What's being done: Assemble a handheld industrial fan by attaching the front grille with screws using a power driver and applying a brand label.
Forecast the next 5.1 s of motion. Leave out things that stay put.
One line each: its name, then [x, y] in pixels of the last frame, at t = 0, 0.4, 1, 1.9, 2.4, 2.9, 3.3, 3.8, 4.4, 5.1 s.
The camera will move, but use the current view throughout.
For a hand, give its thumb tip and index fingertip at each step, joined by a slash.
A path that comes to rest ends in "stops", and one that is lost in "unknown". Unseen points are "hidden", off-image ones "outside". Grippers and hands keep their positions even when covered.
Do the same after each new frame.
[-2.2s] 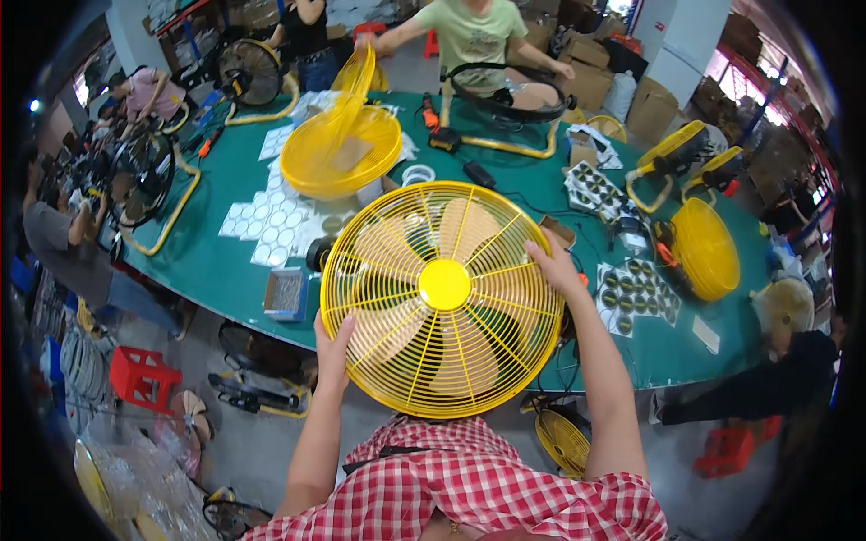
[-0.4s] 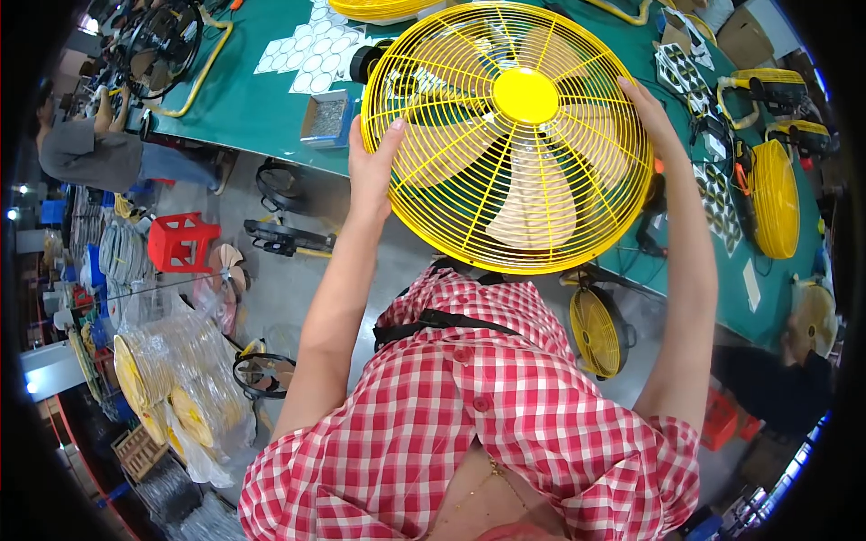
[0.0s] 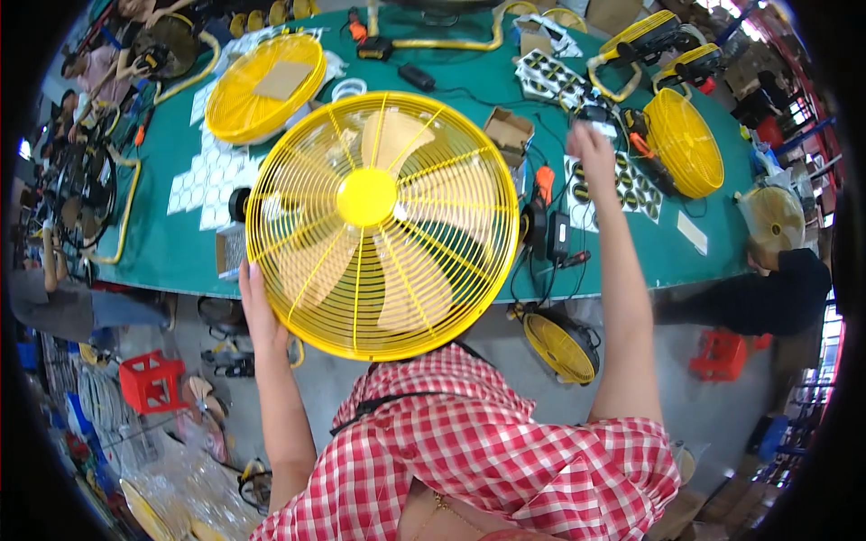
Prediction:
orange and black power screwdriver: [543, 193] [543, 193] [547, 191] [558, 221] [551, 235] [544, 229] [572, 259] [618, 348] [461, 329] [397, 329]
left hand: [250, 270]/[244, 261] [277, 471]/[297, 284] outside/[546, 269] [178, 293]/[171, 230] [80, 210]/[95, 173] [351, 72]/[338, 61] [295, 52]/[288, 52] [294, 60]/[283, 60] [246, 90]/[250, 90] [225, 187]/[225, 187]
right hand: [571, 129]/[567, 132] [520, 216]/[520, 203] [531, 211]/[553, 190] [537, 221]/[554, 199] [527, 236]/[548, 212] [517, 239]/[537, 217] [554, 250]/[582, 237] [641, 335]/[657, 311] [532, 311]/[543, 261] [508, 336]/[537, 257]

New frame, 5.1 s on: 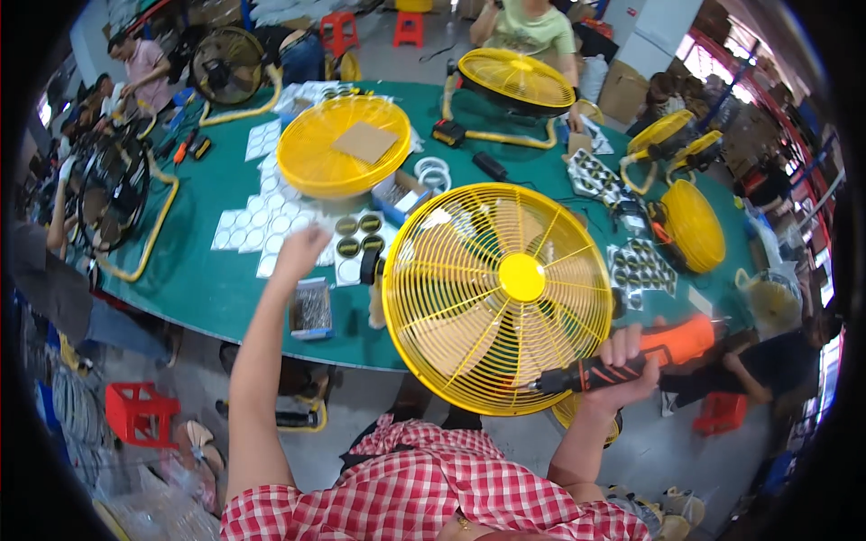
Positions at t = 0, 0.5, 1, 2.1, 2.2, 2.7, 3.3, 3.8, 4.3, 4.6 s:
orange and black power screwdriver: [631, 358] [635, 363] [640, 369] [691, 388] [710, 396] [673, 436] [658, 465] [649, 467] [637, 464] [634, 473]
small metal screws: hidden hidden [313, 310] [309, 298] [322, 310] [469, 418] [522, 438] [524, 446] [517, 446] [515, 447]
left hand: [323, 239]/[317, 239] [322, 307]/[321, 305] [312, 300]/[317, 298] [302, 294]/[308, 293] [313, 310]/[319, 306] [459, 417]/[466, 412] [513, 436]/[524, 432] [516, 440]/[526, 440] [509, 443]/[520, 441] [507, 441]/[517, 441]
right hand: [661, 360]/[662, 316] [654, 366]/[661, 320] [660, 372]/[671, 332] [711, 385]/[717, 350] [735, 402]/[746, 364] [671, 451]/[693, 397] [658, 484]/[685, 433] [656, 488]/[681, 434] [647, 482]/[670, 429] [627, 503]/[656, 453]

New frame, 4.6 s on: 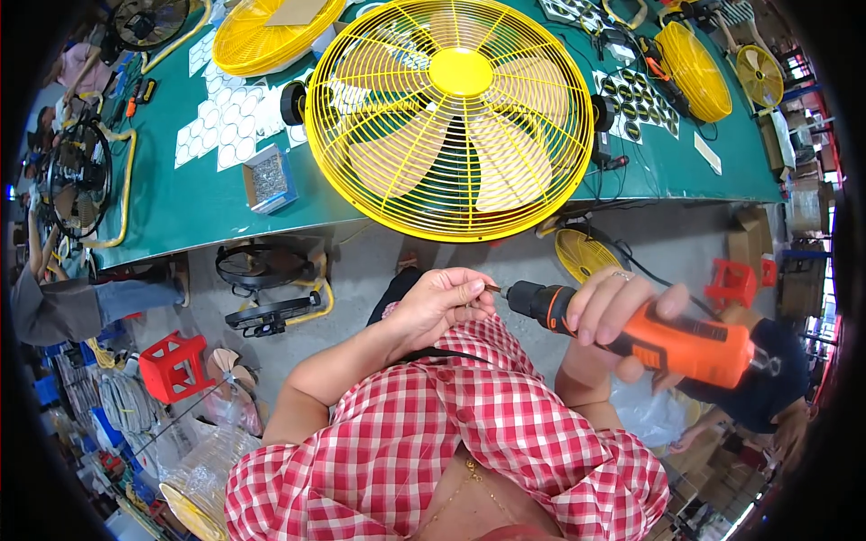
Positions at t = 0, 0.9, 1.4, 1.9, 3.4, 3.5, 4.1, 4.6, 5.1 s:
orange and black power screwdriver: [636, 331] [605, 241] [569, 205] [508, 228] [661, 259] [659, 258] [654, 145] [619, 77] outside
small metal screws: [489, 288] [478, 268] hidden hidden hidden hidden hidden hidden [403, 143]
left hand: [477, 281]/[491, 281] [479, 245]/[495, 245] [469, 247]/[469, 258] [463, 245]/[465, 250] outside outside [476, 163]/[479, 170] [475, 227]/[468, 226] [390, 122]/[405, 121]
right hand: [628, 380]/[666, 303] [570, 276]/[592, 202] [498, 256]/[494, 183] [474, 277]/[445, 235] [657, 280]/[669, 218] [658, 283]/[672, 223] [676, 126]/[665, 111] [631, 64]/[604, 41] [664, 2]/outside

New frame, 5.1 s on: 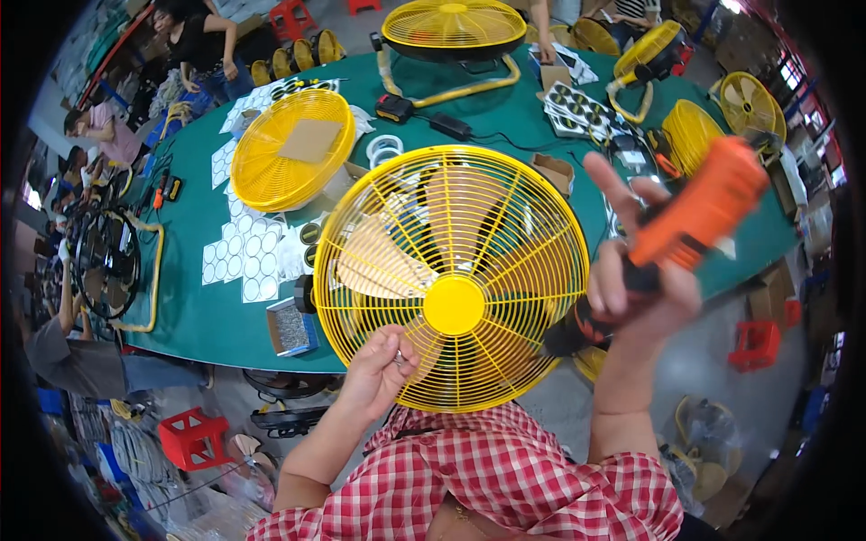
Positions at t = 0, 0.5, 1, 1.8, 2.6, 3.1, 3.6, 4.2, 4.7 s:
orange and black power screwdriver: [660, 250] [597, 240] [592, 235] [588, 235] [599, 237] [640, 232] [595, 226] [593, 206] [547, 137]
small metal screws: [402, 356] hidden hidden hidden hidden [419, 244] [428, 248] [433, 217] hidden
left hand: [389, 337]/[404, 331] [236, 277]/[243, 267] [284, 249]/[292, 242] [328, 232]/[335, 233] [323, 226]/[332, 228] [402, 238]/[416, 230] [415, 247]/[428, 243] [429, 210]/[435, 212] [432, 155]/[456, 145]
right hand: [665, 266]/[637, 172] [588, 216]/[576, 202] [586, 203]/[573, 193] [572, 218]/[579, 203] [594, 224]/[597, 213] [737, 244]/[715, 151] [681, 264]/[645, 137] [658, 267]/[650, 132] [530, 150]/[557, 80]

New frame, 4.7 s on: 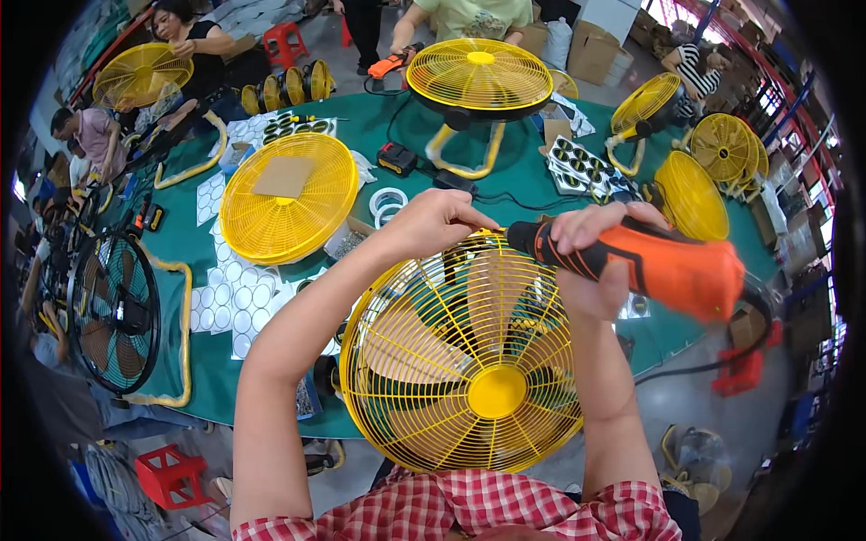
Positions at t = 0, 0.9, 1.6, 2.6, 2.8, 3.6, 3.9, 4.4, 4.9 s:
orange and black power screwdriver: [629, 261] [592, 254] [580, 234] [560, 251] [568, 223] [544, 303] [498, 354] [485, 364] [478, 343]
small metal screws: hidden hidden hidden hidden hidden hidden [357, 366] [380, 368] [388, 369]
left hand: [471, 231]/[497, 223] [478, 280]/[464, 248] [482, 273]/[460, 251] [479, 275]/[461, 250] [485, 270]/[465, 252] [330, 328]/[354, 326] [345, 359]/[360, 360] [365, 371]/[371, 361] [381, 370]/[389, 367]
right hand: [618, 275]/[639, 200] [559, 274]/[582, 198] [555, 272]/[555, 189] [492, 265]/[503, 211] [499, 228]/[518, 189] [600, 287]/[571, 212] [562, 358]/[528, 246] [546, 381]/[509, 256] [546, 355]/[492, 250]

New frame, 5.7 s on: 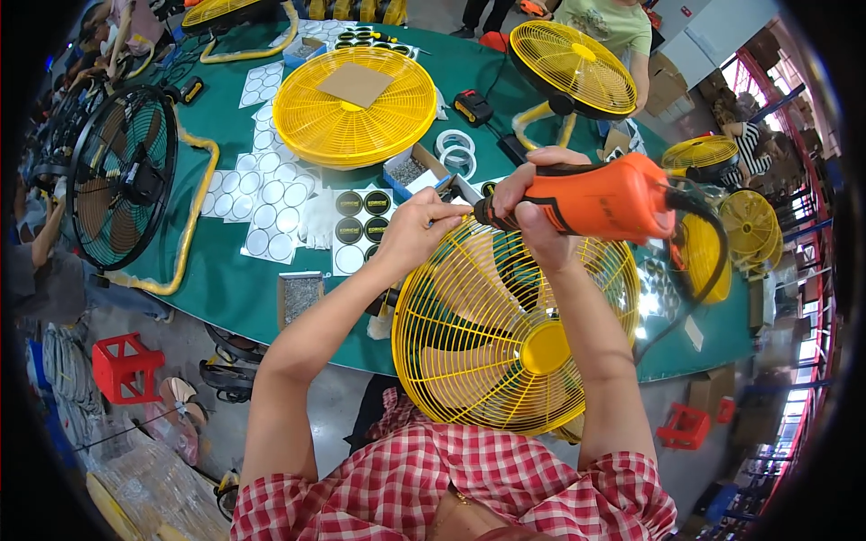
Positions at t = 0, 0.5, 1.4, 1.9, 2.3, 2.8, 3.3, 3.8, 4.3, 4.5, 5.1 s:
orange and black power screwdriver: [579, 200] [524, 156] [641, 149] [601, 302] [572, 299] [540, 268] [472, 279] [454, 312] [512, 276] [555, 350] [565, 466]
small metal screws: hidden hidden [398, 279] [424, 338] [423, 351] hidden hidden hidden hidden [407, 387] [437, 427]
left hand: [459, 219]/[463, 208] [459, 215]/[444, 236] [375, 287]/[390, 278] [409, 343]/[418, 337] [407, 350]/[420, 352] [413, 328]/[412, 306] [411, 328]/[413, 298] [376, 339]/[385, 327] [381, 375]/[394, 364] [392, 394]/[404, 383] [430, 438]/[433, 424]
right hand: [509, 210]/[535, 149] [475, 180]/[479, 148] [685, 144]/[649, 101] [603, 333]/[564, 180] [569, 327]/[536, 201] [496, 290]/[484, 203] [407, 323]/[396, 265] [399, 338]/[382, 310] [468, 303]/[463, 219] [560, 364]/[541, 259] [563, 478]/[515, 438]

